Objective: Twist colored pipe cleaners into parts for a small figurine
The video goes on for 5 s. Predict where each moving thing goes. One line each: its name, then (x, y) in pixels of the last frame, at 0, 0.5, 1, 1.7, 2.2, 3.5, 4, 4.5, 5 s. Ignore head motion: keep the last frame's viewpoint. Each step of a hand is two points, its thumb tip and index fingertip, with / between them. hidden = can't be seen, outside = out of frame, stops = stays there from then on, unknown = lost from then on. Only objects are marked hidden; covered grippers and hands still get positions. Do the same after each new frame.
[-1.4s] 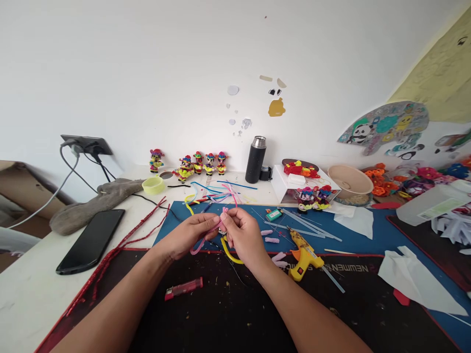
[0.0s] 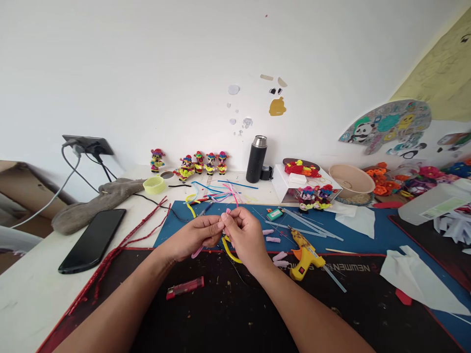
pink pipe cleaner: (210, 236) (208, 237) (201, 247) (200, 246) (200, 245) (226, 212) (229, 209) stops
left hand: (226, 222)/(216, 237) (225, 218)/(220, 233) (225, 221)/(223, 236) (224, 218)/(223, 232) (224, 218)/(223, 233) (222, 214)/(223, 224) (220, 217)/(223, 219) (221, 217)/(223, 217) (219, 218)/(217, 220)
right hand: (222, 212)/(227, 222) (223, 211)/(227, 220) (224, 209)/(226, 219) (223, 210)/(226, 221) (223, 211)/(224, 221) (239, 198)/(241, 208) (247, 194)/(251, 203) stops

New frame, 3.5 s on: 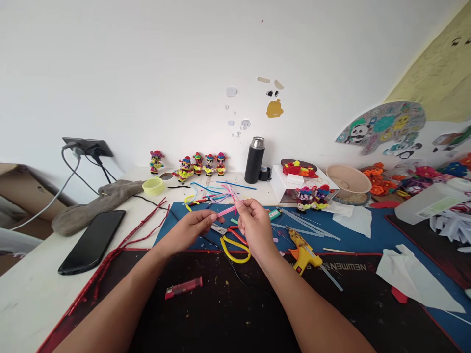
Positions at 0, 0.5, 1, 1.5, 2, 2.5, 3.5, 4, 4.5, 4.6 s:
pink pipe cleaner: (224, 213) (227, 210) (227, 209) (226, 209) (227, 210) (225, 205) (224, 203) (218, 204) (219, 206) (220, 207)
left hand: (220, 214)/(221, 225) (218, 218)/(221, 220) (219, 218)/(222, 217) (217, 219)/(215, 221) (218, 220)/(216, 225) (213, 209)/(210, 217) (207, 203)/(205, 209) (201, 200)/(196, 208) (203, 203)/(206, 200) (205, 203)/(208, 202)
right hand: (236, 199)/(239, 209) (245, 194)/(248, 204) (246, 194)/(249, 203) (245, 195)/(247, 204) (244, 195)/(248, 204) (246, 194)/(250, 205) (246, 194)/(248, 205) (242, 196)/(245, 207) (238, 199)/(242, 210) (237, 199)/(241, 211)

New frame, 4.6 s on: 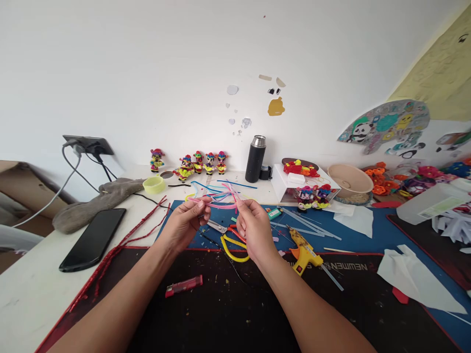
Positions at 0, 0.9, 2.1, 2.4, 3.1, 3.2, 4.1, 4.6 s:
pink pipe cleaner: (220, 206) (220, 209) (219, 213) (220, 213) (217, 218) (216, 219) (212, 224) (212, 219)
left hand: (205, 202)/(209, 200) (212, 206)/(217, 205) (209, 203)/(212, 205) (213, 205)/(216, 208) (216, 211)/(216, 220) (217, 212)/(218, 219) (214, 212)/(217, 216) (210, 205)/(207, 208)
right hand: (237, 198)/(241, 210) (227, 204)/(228, 215) (228, 203)/(226, 212) (229, 202)/(227, 213) (215, 214)/(219, 229) (214, 215)/(218, 231) (210, 219)/(218, 236) (214, 214)/(218, 224)

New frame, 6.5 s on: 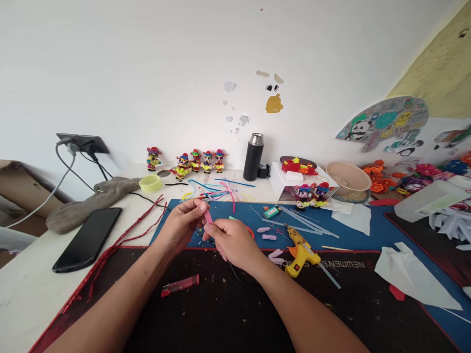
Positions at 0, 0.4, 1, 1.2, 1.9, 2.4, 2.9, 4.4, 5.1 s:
right hand: (203, 224)/(205, 241) (207, 217)/(207, 235) (208, 216)/(206, 235) (207, 217)/(206, 236) (209, 214)/(209, 234) (212, 212)/(213, 231) (213, 212)/(215, 232) (207, 217)/(210, 238) (212, 213)/(217, 232)

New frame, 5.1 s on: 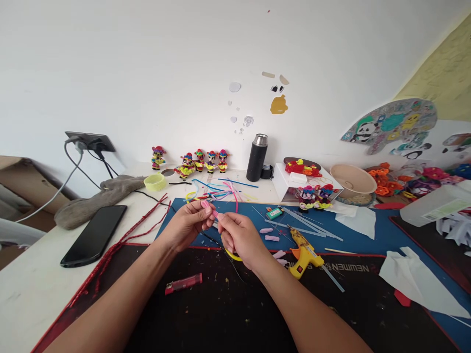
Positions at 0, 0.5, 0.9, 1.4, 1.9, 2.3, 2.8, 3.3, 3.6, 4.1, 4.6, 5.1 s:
pink pipe cleaner: (210, 211) (209, 206) (211, 207) (213, 212) (215, 215) (214, 218) (213, 234) (219, 226) (218, 218) (220, 219) (221, 215) (221, 215)
left hand: (214, 208)/(213, 209) (211, 203)/(210, 206) (214, 206)/(210, 210) (216, 216)/(211, 221) (221, 223)/(216, 227) (221, 226)/(216, 231) (217, 237)/(213, 243) (221, 223)/(218, 227) (219, 213)/(216, 214) (221, 215)/(218, 218) (221, 213)/(219, 213) (222, 213)/(218, 213)
right hand: (216, 212)/(221, 231) (216, 212)/(218, 225) (216, 213)/(219, 223) (218, 212)/(220, 220) (217, 211)/(221, 221) (215, 213)/(222, 223) (208, 225)/(207, 225) (217, 215)/(219, 216) (218, 216)/(222, 216) (216, 215)/(219, 213) (217, 214)/(219, 216) (217, 219)/(219, 219)

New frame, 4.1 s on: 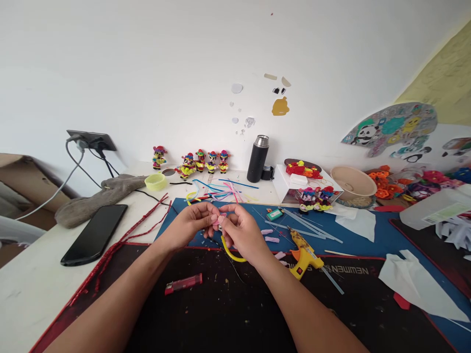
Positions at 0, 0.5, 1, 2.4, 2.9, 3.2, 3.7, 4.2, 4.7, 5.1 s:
left hand: (222, 216)/(219, 218) (222, 214)/(219, 214) (223, 214)/(219, 214) (221, 213)/(218, 216) (222, 216)/(216, 219) (221, 215)/(215, 221) (222, 214)/(215, 223) (224, 213)/(217, 224) stops
right hand: (217, 216)/(219, 214) (217, 215)/(219, 217) (218, 220)/(219, 219) (219, 215)/(217, 226) (218, 217)/(216, 228) (216, 220)/(216, 230) (217, 218)/(220, 230) (218, 217)/(222, 232) stops

